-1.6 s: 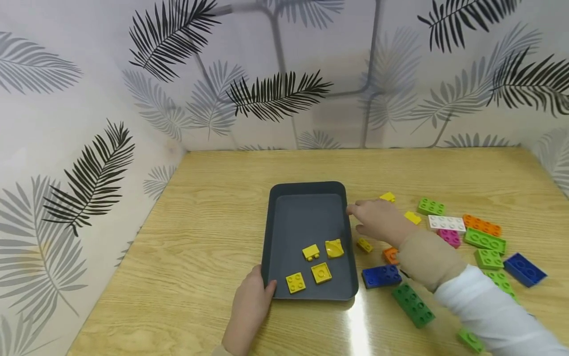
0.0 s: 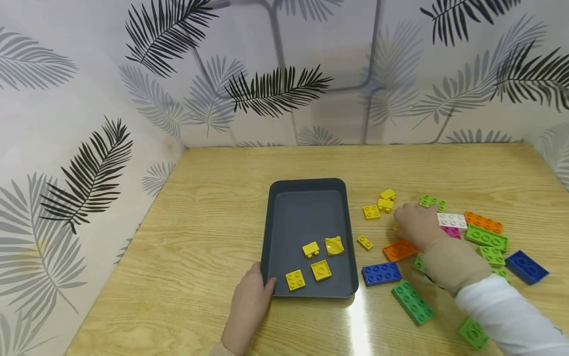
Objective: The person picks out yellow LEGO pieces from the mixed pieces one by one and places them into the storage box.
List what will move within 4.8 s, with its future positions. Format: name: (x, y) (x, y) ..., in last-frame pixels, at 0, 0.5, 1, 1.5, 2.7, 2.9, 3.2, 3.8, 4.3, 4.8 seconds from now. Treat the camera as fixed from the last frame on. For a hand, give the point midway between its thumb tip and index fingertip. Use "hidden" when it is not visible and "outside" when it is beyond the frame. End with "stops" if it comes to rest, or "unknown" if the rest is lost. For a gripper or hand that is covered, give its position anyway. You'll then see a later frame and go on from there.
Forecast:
square yellow LEGO plate: (397, 229) (391, 229) (377, 223) (363, 216) (331, 224) (323, 228) (311, 236) (302, 242) (291, 250) (291, 258)
right hand: (390, 226) (381, 226) (378, 221) (357, 217) (327, 217) (318, 223) (307, 231) (298, 237) (287, 243) (285, 248)

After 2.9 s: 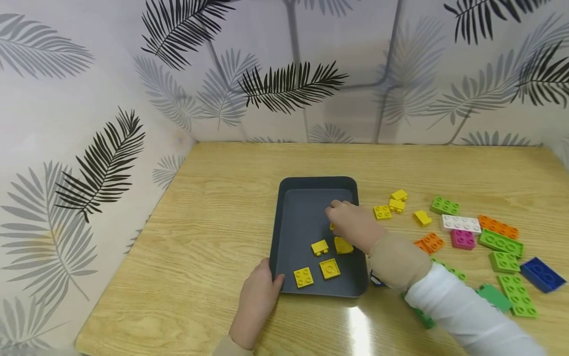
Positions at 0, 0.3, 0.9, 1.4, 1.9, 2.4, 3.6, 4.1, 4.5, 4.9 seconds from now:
square yellow LEGO plate: (333, 226) (321, 235) (312, 240) (301, 248) (300, 256) (305, 251) stops
right hand: (329, 222) (317, 229) (308, 235) (296, 240) (294, 245) (298, 237) (365, 211) (394, 208) (412, 211) (412, 213)

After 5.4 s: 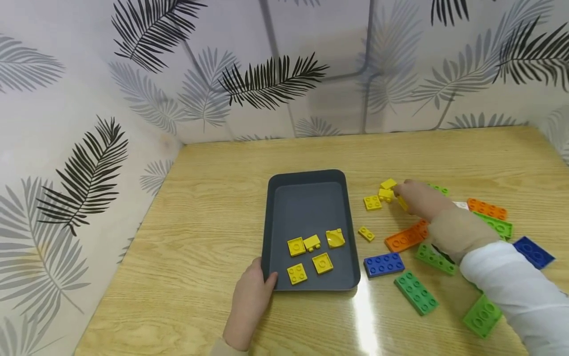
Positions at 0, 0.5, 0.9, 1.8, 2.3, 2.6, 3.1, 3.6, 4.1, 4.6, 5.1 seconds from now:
small yellow LEGO brick: (402, 203) (377, 194) (353, 195) (317, 216) (316, 221) stops
right hand: (393, 202) (371, 195) (349, 196) (315, 214) (314, 218) (314, 219) (320, 211) (334, 201) (351, 196) (368, 195) (380, 195)

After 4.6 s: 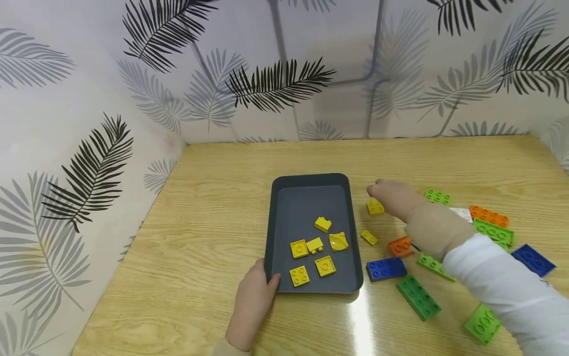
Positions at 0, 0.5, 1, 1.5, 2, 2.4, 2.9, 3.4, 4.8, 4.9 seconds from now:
small yellow LEGO brick: (388, 200) (388, 200) (388, 200) (385, 201) (386, 204) (373, 202) (356, 200) (339, 206) (305, 223) (304, 224)
right hand: (372, 199) (383, 199) (384, 200) (380, 202) (380, 201) (370, 199) (353, 200) (336, 204) (303, 219) (302, 220)

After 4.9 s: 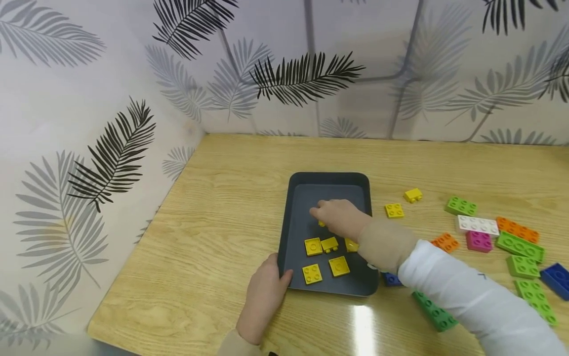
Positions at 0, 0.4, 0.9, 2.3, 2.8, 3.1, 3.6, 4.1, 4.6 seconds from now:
right hand: (319, 219) (313, 220) (314, 221) (360, 204) (369, 205) (372, 207) (380, 206) (389, 207) (392, 207)

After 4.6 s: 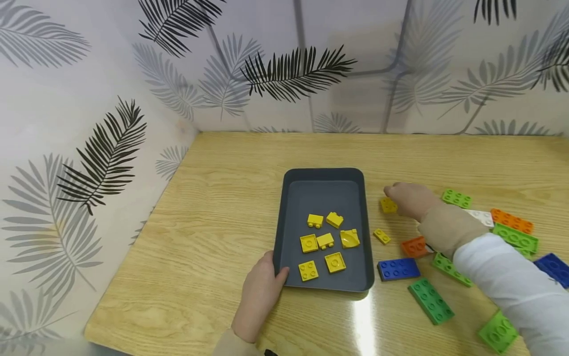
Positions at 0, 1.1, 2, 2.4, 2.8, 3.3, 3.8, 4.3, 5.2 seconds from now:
square yellow LEGO plate: (388, 205) (384, 197) (372, 189) (361, 192) (348, 198) (325, 207) (306, 216) (296, 222) (295, 229)
right hand: (386, 202) (382, 198) (371, 193) (362, 196) (349, 200) (327, 208) (310, 216) (299, 220) (309, 214)

